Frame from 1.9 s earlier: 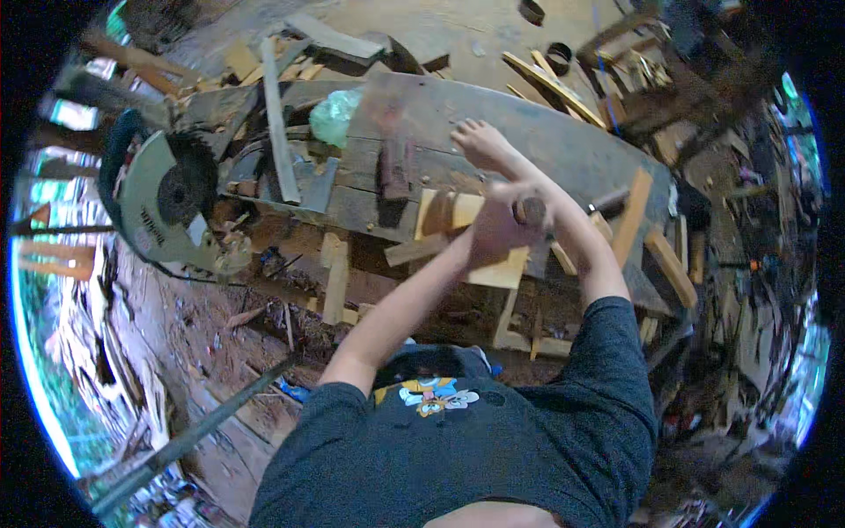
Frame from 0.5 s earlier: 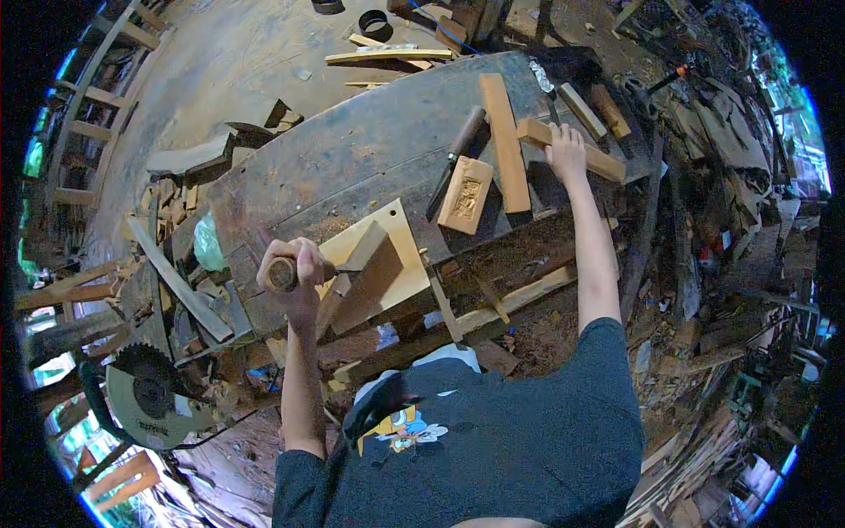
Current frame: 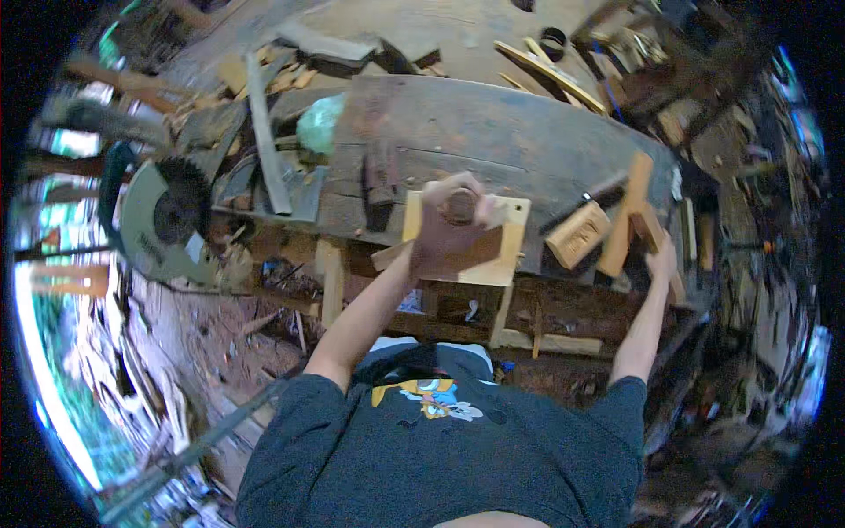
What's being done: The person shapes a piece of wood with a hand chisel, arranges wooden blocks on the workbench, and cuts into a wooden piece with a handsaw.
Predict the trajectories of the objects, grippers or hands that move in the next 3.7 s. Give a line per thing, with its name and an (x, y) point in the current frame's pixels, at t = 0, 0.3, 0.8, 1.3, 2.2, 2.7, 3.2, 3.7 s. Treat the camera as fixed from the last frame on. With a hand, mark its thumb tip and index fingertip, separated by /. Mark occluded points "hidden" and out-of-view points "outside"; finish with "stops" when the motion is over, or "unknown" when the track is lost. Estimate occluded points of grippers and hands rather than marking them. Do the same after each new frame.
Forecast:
wooden-handled chisel: (458, 210) (463, 206) (468, 201) (470, 199) (497, 178) (513, 185) stops
thick orange-brown wooden bar: (661, 252) (652, 245) (646, 252) (643, 263) (781, 330) (764, 320) (696, 287) (580, 276)
left hand: (491, 205)/(477, 203) (492, 200)/(482, 207) (500, 195)/(487, 204) (503, 196)/(487, 205) (520, 184)/(509, 183) (537, 197)/(523, 192) (533, 203)/(521, 196) (535, 203)/(524, 200)
right hand: (653, 253)/(669, 233) (655, 271)/(667, 254) (642, 285)/(663, 275) (627, 308)/(644, 297) (641, 376)/(717, 338) (619, 381)/(732, 372) (583, 358)/(659, 326) (563, 352)/(618, 312)

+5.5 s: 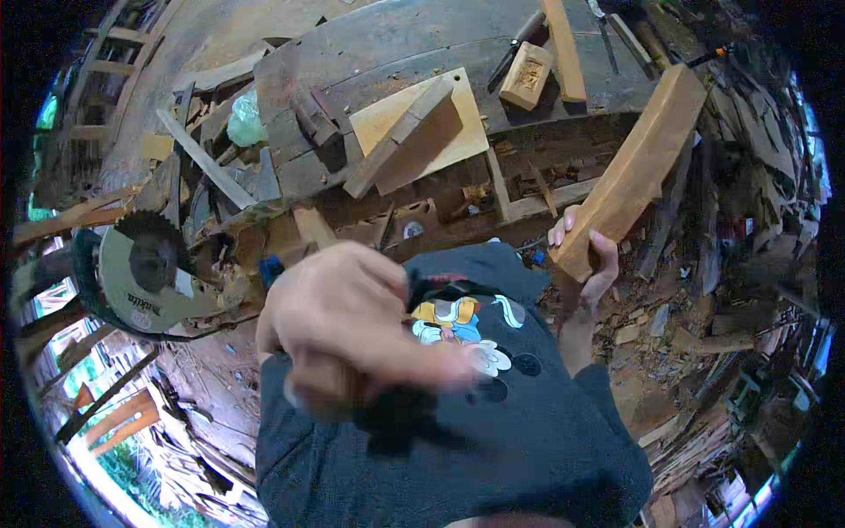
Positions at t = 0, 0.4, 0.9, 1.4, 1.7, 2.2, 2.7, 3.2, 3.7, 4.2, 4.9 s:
wooden-handled chisel: (327, 380) (398, 284) (417, 273) (415, 272) (410, 272) (327, 106) (369, 80) (380, 78) (393, 64) (410, 54) (396, 62)
thick orange-brown wooden bar: (634, 169) (581, 143) (565, 140) (554, 143) (546, 145) (553, 156) (557, 161) (548, 160) (559, 104) (489, 95) (469, 115)
left hand: (390, 362)/(433, 343) (488, 353)/(468, 359) (474, 373)/(500, 348) (457, 358)/(499, 342) (493, 354)/(493, 346) (355, 70)/(347, 86) (391, 53)/(385, 72) (406, 61)/(396, 76) (418, 57)/(405, 72) (438, 57)/(425, 61) (427, 65)/(413, 64)
right hand: (596, 238)/(578, 213) (558, 226)/(535, 215) (548, 229)/(522, 225) (538, 231)/(515, 232) (531, 229)/(510, 225) (534, 228)/(515, 220) (538, 228)/(517, 225) (531, 226)/(516, 216) (548, 215)/(587, 157) (549, 222)/(571, 120) (522, 238)/(552, 147)

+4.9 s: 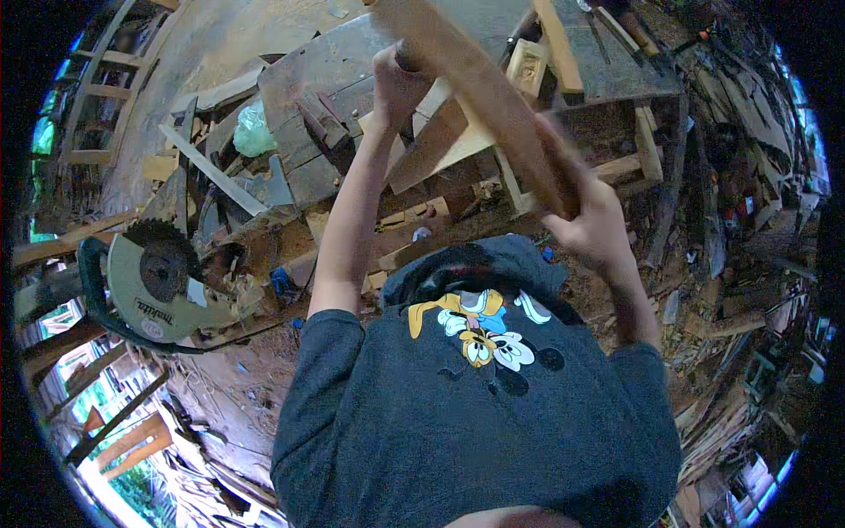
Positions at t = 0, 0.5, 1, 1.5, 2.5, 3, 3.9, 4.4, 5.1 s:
wooden-handled chisel: (407, 57) (351, 147) (343, 160) (362, 144) (404, 52) (422, 51) (385, 49) (387, 55) (405, 67)
thick orange-brown wooden bar: (486, 95) (457, 131) (448, 134) (449, 134) (453, 137) (454, 138) (448, 131) (447, 130) (460, 90)
left hand: (437, 58)/(423, 58) (348, 139)/(349, 147) (328, 152)/(328, 160) (366, 125)/(365, 135) (426, 45)/(420, 59) (445, 44)/(434, 62) (407, 41)/(402, 58) (409, 46)/(400, 61) (435, 66)/(423, 71)
right hand: (546, 206)/(564, 119) (494, 191)/(487, 136) (482, 203)/(477, 149) (480, 202)/(479, 148) (483, 201)/(479, 148) (479, 200)/(480, 146) (480, 197)/(477, 144) (480, 198)/(476, 143) (539, 179)/(540, 119)

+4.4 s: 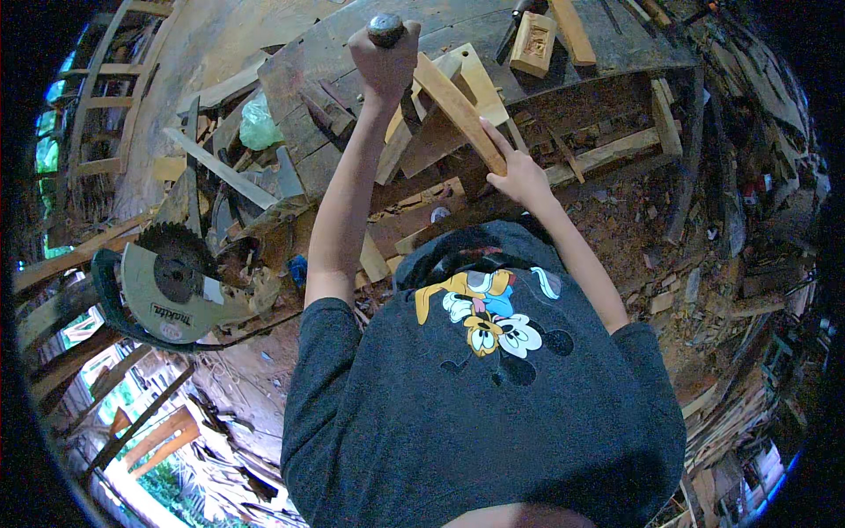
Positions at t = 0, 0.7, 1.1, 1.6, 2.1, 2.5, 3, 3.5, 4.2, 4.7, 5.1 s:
wooden-handled chisel: (385, 36) (405, 47) (417, 55) (392, 67) (339, 179) (383, 130) (375, 144) (312, 132) (301, 144) (315, 176) (321, 202)
thick orange-brown wooden bar: (457, 110) (463, 69) (485, 64) (511, 78) (473, 102) (476, 87) (593, 37) (607, 34) stops
grey-brown notched wood piece: (411, 121) (411, 121) (411, 121) (411, 121) (411, 121) (415, 112) (418, 108) (330, 55) (290, 105) (295, 118) (295, 118)
pale cutting board with a hole: (438, 111) (438, 111) (438, 111) (438, 111) (438, 111) (438, 111) (438, 111) (438, 111) (438, 111) (438, 111) (404, 59)
left hand: (408, 25)/(400, 41) (437, 44)/(426, 50) (448, 45)/(433, 53) (413, 53)/(405, 66) (288, 183)/(300, 182) (406, 132)/(384, 131) (399, 147)/(385, 147) (323, 83)/(315, 105) (315, 135)/(296, 153) (323, 163)/(320, 170) (328, 187)/(326, 191)
right hand: (495, 179)/(488, 121) (555, 161)/(553, 96) (592, 161)/(593, 96) (561, 181)/(558, 86) (501, 170)/(509, 112) (500, 150)/(511, 101) (586, 78)/(606, 63) (599, 65)/(615, 61) (551, 71)/(521, 39) (456, 137)/(436, 121) (412, 46)/(404, 36)

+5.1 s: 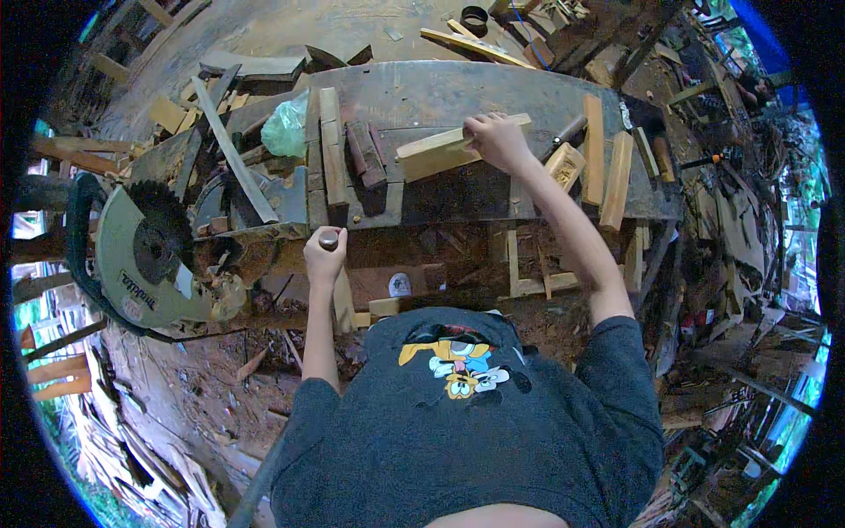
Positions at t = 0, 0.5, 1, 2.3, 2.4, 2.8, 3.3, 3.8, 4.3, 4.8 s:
wooden-handled chisel: (327, 242) (323, 264) (347, 255) (601, 246) (619, 245) (630, 187) (633, 187) (638, 184) (640, 191) (640, 191)
grey-brown notched wood piece: (333, 147) (333, 147) (333, 147) (311, 145) (321, 143) (402, 179) (405, 164) stops
pale cutting board with a hole: (459, 147) (462, 80) (461, 161) (453, 169) stops
left hand: (340, 231)/(335, 233) (336, 251)/(331, 254) (362, 245)/(356, 248) (321, 168)/(303, 169) (320, 168)/(302, 170) (399, 210)/(378, 211) (410, 208)/(388, 199) (410, 191)/(389, 189) stops
right hand: (474, 140)/(473, 127) (486, 90)/(489, 85) (473, 191)/(469, 186) (590, 259)/(587, 264) (608, 249)/(607, 257) (623, 194)/(627, 200) (623, 193)/(634, 193) (631, 183)/(641, 182) (600, 179)/(625, 171) (600, 186)/(622, 189)

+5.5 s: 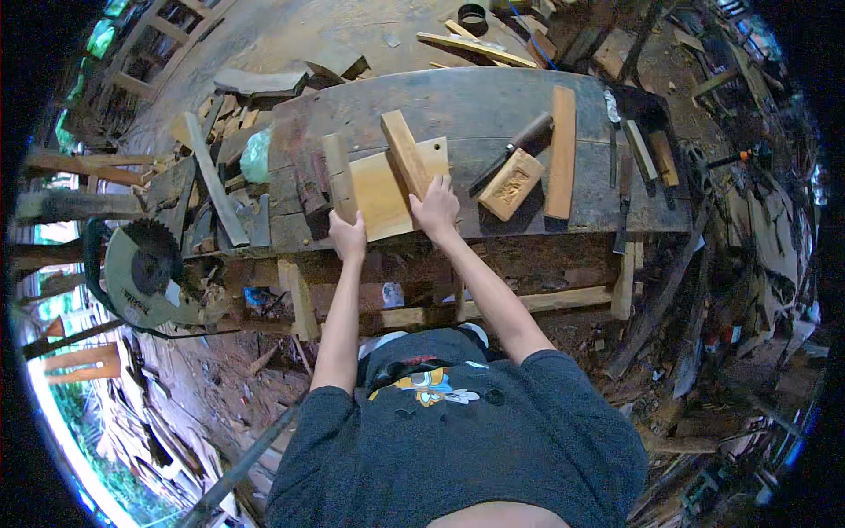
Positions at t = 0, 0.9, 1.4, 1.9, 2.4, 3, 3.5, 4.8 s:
grey sharpening stone: (640, 149) (640, 149) (640, 149) (639, 153) (641, 153) (422, 253) (388, 184) (389, 193)
left hand: (358, 213)/(339, 213) (362, 210)/(337, 205) (358, 210)/(334, 207) (353, 212)/(330, 209) (351, 218)/(326, 214) (408, 248)/(417, 227) (393, 195)/(384, 176) (374, 217)/(379, 187)
right hand: (413, 197)/(437, 182) (488, 180)/(531, 178) (575, 202)/(597, 201) (640, 188)/(651, 184) (640, 176)/(654, 174) (448, 256)/(440, 235) (435, 271)/(441, 270) (605, 117)/(601, 108)

